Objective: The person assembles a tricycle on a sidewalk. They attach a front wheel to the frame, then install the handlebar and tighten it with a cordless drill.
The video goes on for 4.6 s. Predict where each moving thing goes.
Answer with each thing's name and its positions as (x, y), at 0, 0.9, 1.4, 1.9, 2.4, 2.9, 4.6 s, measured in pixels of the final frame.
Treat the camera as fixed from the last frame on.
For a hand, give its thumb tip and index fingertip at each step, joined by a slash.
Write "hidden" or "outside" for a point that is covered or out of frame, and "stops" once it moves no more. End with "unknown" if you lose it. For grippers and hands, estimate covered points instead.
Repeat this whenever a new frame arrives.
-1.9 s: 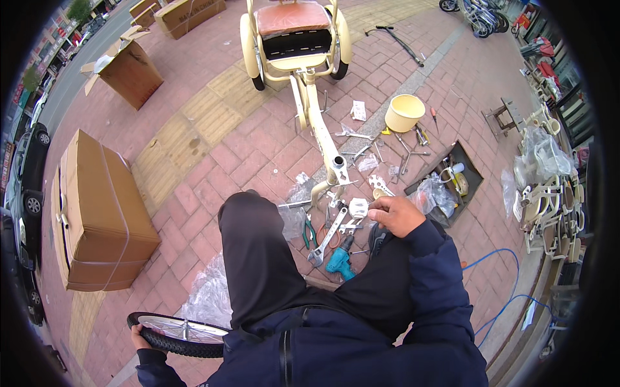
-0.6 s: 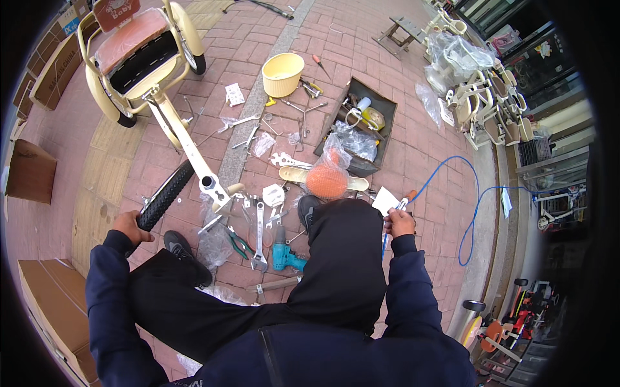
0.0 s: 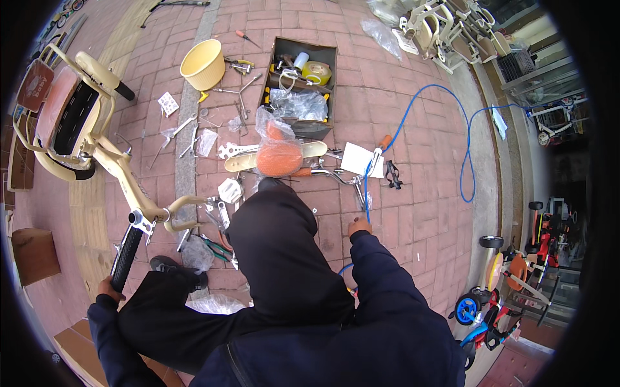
spoked wheel with black tire: (126, 256) (134, 257) (119, 240) (65, 264) (34, 275) (110, 155) (80, 222)
chrome handlebar with orange grips: (351, 180) (356, 179) (370, 176) (360, 173) hidden hidden hidden
left hand: (126, 298)/(114, 281) (141, 303)/(129, 296) (124, 258)/(118, 259) (46, 271)/(56, 275) unknown
right hand: (350, 222)/(354, 220) (357, 182)/(361, 179) (368, 171)/(368, 174) (356, 156)/(361, 145) (53, 222)/(67, 163) (116, 145)/(117, 141) (109, 198)/(97, 179)

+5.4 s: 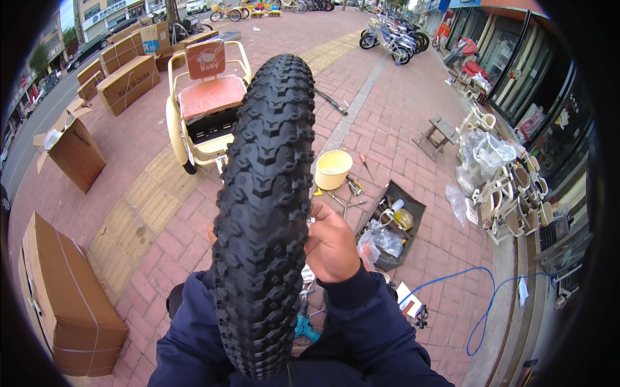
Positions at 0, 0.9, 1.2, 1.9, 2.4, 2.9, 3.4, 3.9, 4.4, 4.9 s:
spoked wheel with black tire: (265, 215) (281, 215) (292, 216) (332, 211) (331, 211) (320, 210) (269, 214) (259, 211) (268, 207) (275, 209)
left hand: (237, 209)/(246, 199) (233, 214)/(247, 206) (240, 211)/(251, 204) (249, 219)/(261, 206) (257, 222)/(260, 205) (256, 193)/(264, 209) (237, 205)/(247, 206) (244, 213)/(246, 204) (261, 231)/(264, 212) (242, 193)/(249, 200)
right hand: (309, 211)/(299, 211) (311, 211)/(307, 209) (312, 210)/(303, 213) (332, 208)/(325, 210) (332, 204)/(327, 216) (318, 216)/(315, 207) (298, 206)/(297, 215) (297, 203)/(296, 213) stops

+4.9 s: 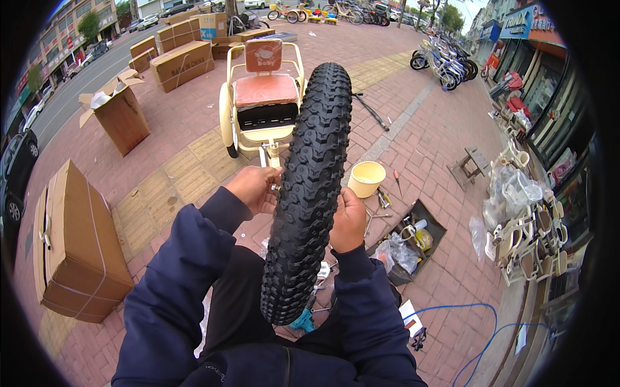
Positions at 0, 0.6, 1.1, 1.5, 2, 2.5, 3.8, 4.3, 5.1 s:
spoked wheel with black tire: (307, 193) (295, 193) (298, 192) (299, 192) (318, 195) (330, 196) (394, 215) (396, 224) (342, 268)
left hand: (281, 175)/(286, 182) (283, 182)/(287, 180) (275, 172)/(286, 176) (272, 171)/(287, 178) (284, 176)/(282, 188) (289, 183)/(293, 193) (337, 182)/(335, 196) (343, 213)/(343, 217) (320, 259)/(316, 266)
right hand: (331, 189)/(328, 201) (326, 191)/(324, 202) (329, 189)/(327, 202) (328, 189)/(327, 203) (333, 189)/(329, 198) (341, 202)/(333, 190) (398, 197)/(379, 215) (396, 217)/(386, 220) (346, 269)/(344, 267)

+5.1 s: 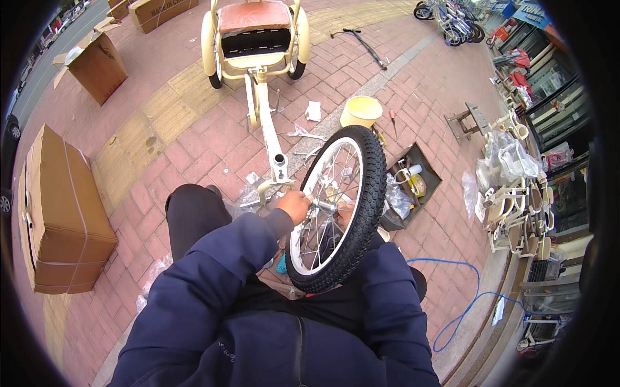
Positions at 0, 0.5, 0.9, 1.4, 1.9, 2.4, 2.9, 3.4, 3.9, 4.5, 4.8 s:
spoked wheel with black tire: (334, 209) (295, 227) (287, 226) (290, 225) (302, 207) (304, 209) (299, 216) (297, 205) (296, 208) (289, 219) (294, 222)
clear plastic bag: (246, 201) (246, 201) (246, 201) (246, 201) (246, 201) (246, 201) (235, 205) (247, 192) (214, 164) hidden hidden
left hand: (311, 197)/(306, 205) (293, 205)/(290, 205) (274, 193)/(285, 196) (243, 183)/(248, 188) (225, 193)/(227, 191) (246, 218)/(247, 203) (231, 207)/(234, 204) (251, 197)/(251, 185) (218, 163)/(218, 160) (197, 279)/(195, 278) (204, 281)/(202, 280)
right hand: (339, 210)/(337, 207) (351, 188)/(344, 194) (266, 208)/(259, 197) (285, 225)/(284, 207) (301, 238)/(303, 216) (303, 239)/(306, 215) (299, 236)/(301, 214) (297, 234)/(302, 212) (300, 232)/(303, 209) (300, 219)/(302, 201) (313, 203)/(325, 177)

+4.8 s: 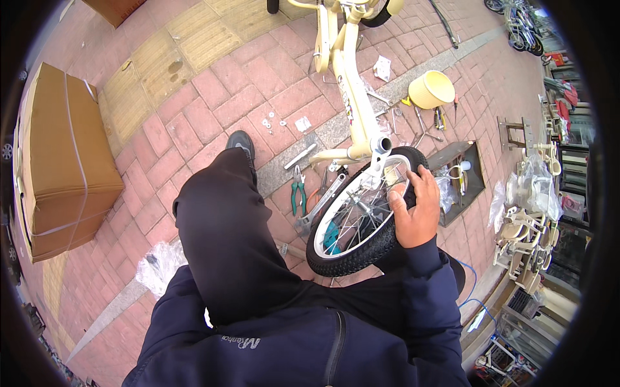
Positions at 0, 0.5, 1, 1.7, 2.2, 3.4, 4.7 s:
spoked wheel with black tire: (366, 213) (374, 221) (526, 285) (276, 199) (289, 175) (296, 169) (283, 183)
small steel spanner: hidden hidden hidden hidden hidden (325, 202) (312, 194)
left hand: (224, 238)/(221, 235) (141, 156)/(130, 140) (439, 254)/(452, 203) (270, 154)/(272, 160) (282, 172)/(278, 175) (288, 162)/(282, 164) (289, 155)/(287, 166)
right hand: (394, 197)/(414, 172) (415, 198)/(404, 199) (512, 367)/(534, 284) (290, 238)/(289, 210) (337, 203)/(339, 197) (333, 193)/(331, 198) (312, 209)/(316, 206)

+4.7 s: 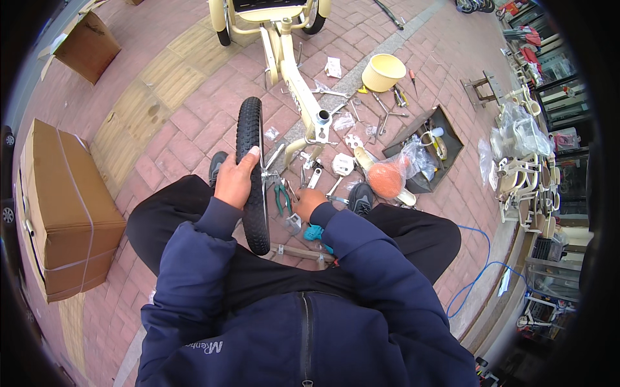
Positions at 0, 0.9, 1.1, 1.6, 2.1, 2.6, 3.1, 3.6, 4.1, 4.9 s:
spoked wheel with black tire: (255, 177) (245, 172) (245, 170) (249, 170) (250, 168) (255, 159) (261, 129) (261, 117) (257, 138) (262, 180)
small steel spanner: (293, 192) (275, 183) (280, 183) (318, 204) (308, 192) hidden hidden hidden hidden hidden
silver open-end wrench: (334, 93) (334, 93) (334, 93) (334, 93) (334, 93) (334, 93) (334, 93) (329, 92) (347, 123) (258, 195)
short silver wrench: (338, 108) (338, 108) (338, 108) (338, 108) (338, 108) (338, 108) (339, 106) (329, 85) (346, 116) hidden
left hand: (253, 151)/(255, 163) (234, 148)/(239, 162) (235, 148)/(239, 161) (239, 142)/(242, 156) (239, 141)/(242, 154) (244, 142)/(247, 156) (249, 125)/(246, 147) (259, 111)/(251, 138) (255, 143)/(252, 157) (258, 159)/(265, 165)
right hand: (295, 204)/(299, 203) (273, 197)/(275, 197) (282, 196)/(286, 196) (323, 194)/(320, 201) (306, 191)/(302, 193) (319, 202)/(322, 204) (331, 125)/(337, 130) (336, 105)/(338, 104) (354, 142)/(357, 139) (263, 182)/(280, 184)

